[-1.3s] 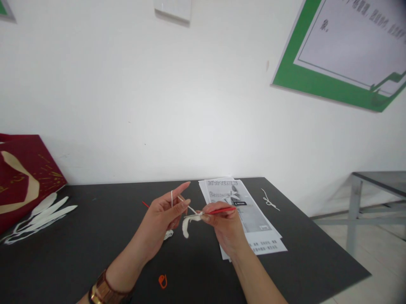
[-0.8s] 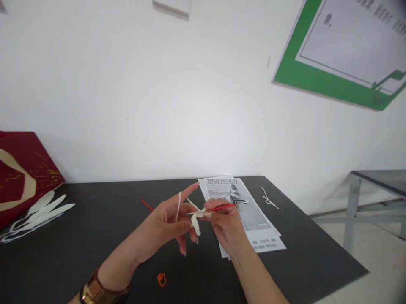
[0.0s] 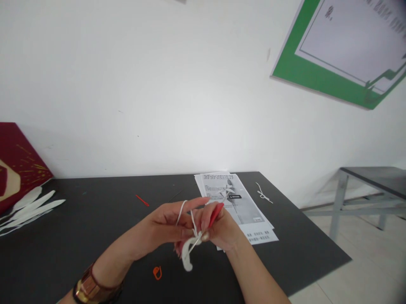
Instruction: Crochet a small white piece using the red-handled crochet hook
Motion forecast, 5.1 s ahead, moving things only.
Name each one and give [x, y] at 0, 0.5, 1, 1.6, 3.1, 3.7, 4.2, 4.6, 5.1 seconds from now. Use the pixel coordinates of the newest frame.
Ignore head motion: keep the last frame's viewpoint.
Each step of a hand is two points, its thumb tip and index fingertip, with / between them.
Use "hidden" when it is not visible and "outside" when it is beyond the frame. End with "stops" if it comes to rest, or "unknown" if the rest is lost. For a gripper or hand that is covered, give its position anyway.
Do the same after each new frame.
red-handled crochet hook: [215, 215] [219, 222] [223, 224] [224, 218] [224, 230] [225, 231] [225, 220] [217, 215] [217, 207]
small white crochet piece: [188, 248] [184, 238] [190, 235] [190, 237] [184, 245] [185, 245] [189, 225] [186, 214] [185, 213]
left hand: [195, 231]/[207, 201] [184, 223]/[201, 192] [195, 226]/[204, 193] [198, 227]/[205, 194] [191, 223]/[200, 187] [194, 219]/[205, 194] [186, 237]/[199, 188] [199, 213]/[200, 181] [192, 210]/[198, 184]
right hand: [203, 240]/[207, 230] [198, 238]/[203, 232] [205, 227]/[205, 233] [202, 229]/[208, 225] [201, 249]/[206, 240] [202, 247]/[207, 244] [200, 232]/[208, 224] [196, 221]/[200, 214] [197, 216]/[203, 209]

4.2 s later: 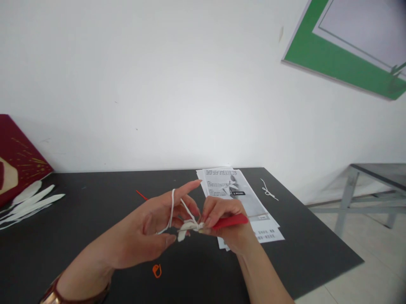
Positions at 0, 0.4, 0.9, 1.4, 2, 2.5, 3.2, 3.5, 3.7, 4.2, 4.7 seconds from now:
red-handled crochet hook: [228, 221] [219, 215] [219, 206] [219, 203] [232, 203] [236, 210] [217, 206] [224, 202] [223, 202] [218, 202] [219, 201]
small white crochet piece: [188, 227] [184, 214] [184, 212] [182, 211] [178, 211] [179, 209] [188, 208] [192, 205] [195, 202] [198, 207] [199, 208]
left hand: [183, 241]/[199, 186] [199, 213]/[200, 178] [191, 209]/[198, 180] [191, 208]/[191, 172] [186, 206]/[183, 168] [191, 203]/[179, 166] [197, 202]/[179, 173] [197, 208]/[195, 177] [192, 198]/[194, 175] [204, 212]/[198, 177] [205, 216]/[195, 176]
right hand: [200, 234]/[209, 226] [195, 221]/[200, 214] [196, 216]/[204, 208] [213, 194]/[208, 202] [227, 194]/[224, 201] [230, 201]/[224, 207] [196, 206]/[202, 199] [206, 203]/[212, 197] [205, 204]/[210, 197] [201, 203]/[204, 196] [200, 201]/[206, 196]

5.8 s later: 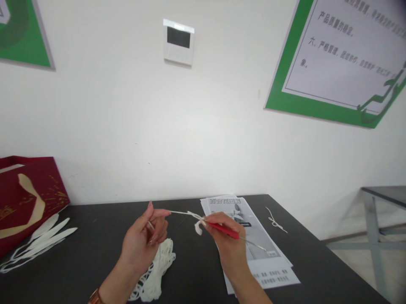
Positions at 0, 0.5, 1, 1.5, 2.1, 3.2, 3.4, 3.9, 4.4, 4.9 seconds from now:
red-handled crochet hook: [223, 230] [222, 227] [214, 231] [213, 233] [216, 231] [215, 235] [214, 235] [213, 238] [213, 236] [218, 235]
small white crochet piece: [199, 226] [200, 238] [195, 251] [194, 255] [194, 242] [192, 242] [188, 241] [188, 241] [188, 241] [191, 242]
left hand: [155, 203]/[167, 212] [146, 203]/[149, 204] [148, 207]/[149, 205] [175, 208]/[184, 216] [184, 211]/[174, 238] [199, 237]/[196, 209] [196, 235]/[194, 208] [192, 242]/[192, 211] [191, 230]/[190, 208] [192, 236]/[188, 204]
right hand: [205, 223]/[209, 221] [203, 230]/[209, 224] [196, 239]/[202, 233] [194, 242]/[201, 236] [196, 234]/[200, 230] [194, 239]/[200, 234] [194, 237]/[199, 233] [191, 242]/[196, 237] [191, 240]/[197, 235] [197, 237]/[203, 233]

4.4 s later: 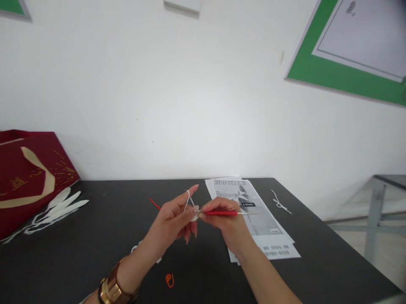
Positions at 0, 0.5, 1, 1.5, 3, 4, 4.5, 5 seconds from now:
red-handled crochet hook: [221, 213] [227, 212] [226, 215] [223, 211] [215, 205] [219, 204] [208, 228] [212, 218]
small white crochet piece: [195, 216] [199, 217] [198, 216] [196, 214] [187, 214] [188, 210] [191, 212] [186, 210]
left hand: [198, 206]/[197, 186] [199, 212]/[194, 182] [209, 215]/[196, 181] [206, 208]/[190, 181] [195, 210]/[186, 177] [193, 205]/[178, 177] [194, 207]/[182, 180] [191, 209]/[182, 175]
right hand: [199, 215]/[205, 211] [204, 213]/[210, 209] [203, 216]/[208, 212] [202, 214]/[208, 209] [214, 199]/[210, 203] [216, 200]/[213, 203] [204, 230]/[197, 218] [207, 220]/[203, 215]

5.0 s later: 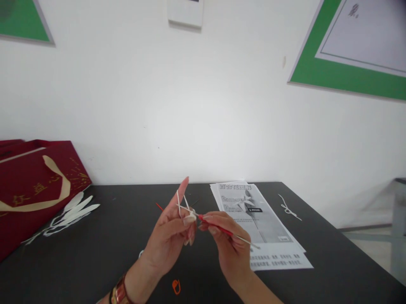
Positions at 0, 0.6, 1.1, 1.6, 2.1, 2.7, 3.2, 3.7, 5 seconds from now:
red-handled crochet hook: [216, 225] [217, 210] [223, 217] [215, 230] [223, 213] [235, 212] stops
small white crochet piece: [190, 217] [192, 215] [194, 214] [191, 217] [191, 226] [196, 234] [198, 236] [195, 224] [196, 228]
left hand: [195, 215]/[186, 181] [196, 212]/[176, 180] [198, 212]/[178, 182] [194, 219]/[194, 185] [199, 224]/[191, 181] [205, 237]/[198, 186] [206, 236]/[200, 188] [199, 221]/[180, 179] [199, 228]/[188, 181]
right hand: [211, 227]/[206, 222] [216, 206]/[212, 206] [219, 213]/[214, 211] [210, 231]/[206, 223] [225, 208]/[219, 210] [236, 205]/[232, 213] [239, 209]/[236, 217] [235, 203]/[230, 208] [231, 205]/[228, 213]

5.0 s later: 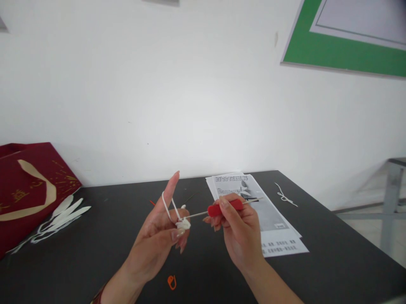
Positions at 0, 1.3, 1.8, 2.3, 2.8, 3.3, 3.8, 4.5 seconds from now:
red-handled crochet hook: [225, 207] [218, 205] [225, 205] [234, 211] [240, 223] [233, 246] [221, 241] [220, 227]
small white crochet piece: [183, 225] [184, 226] [187, 233] [188, 235] [188, 230] [187, 224] [182, 215] [175, 219]
left hand: [184, 225]/[175, 176] [190, 222]/[175, 177] [194, 228]/[180, 180] [197, 231]/[185, 182] [199, 228]/[182, 180] [197, 221]/[181, 182] [193, 211]/[174, 180] [193, 207]/[164, 176]
right hand: [221, 197]/[218, 206] [218, 197]/[215, 205] [222, 197]/[221, 207] [232, 208]/[229, 215] [231, 223]/[227, 224] [213, 246]/[207, 243] [208, 240]/[199, 240] [212, 228]/[204, 225]

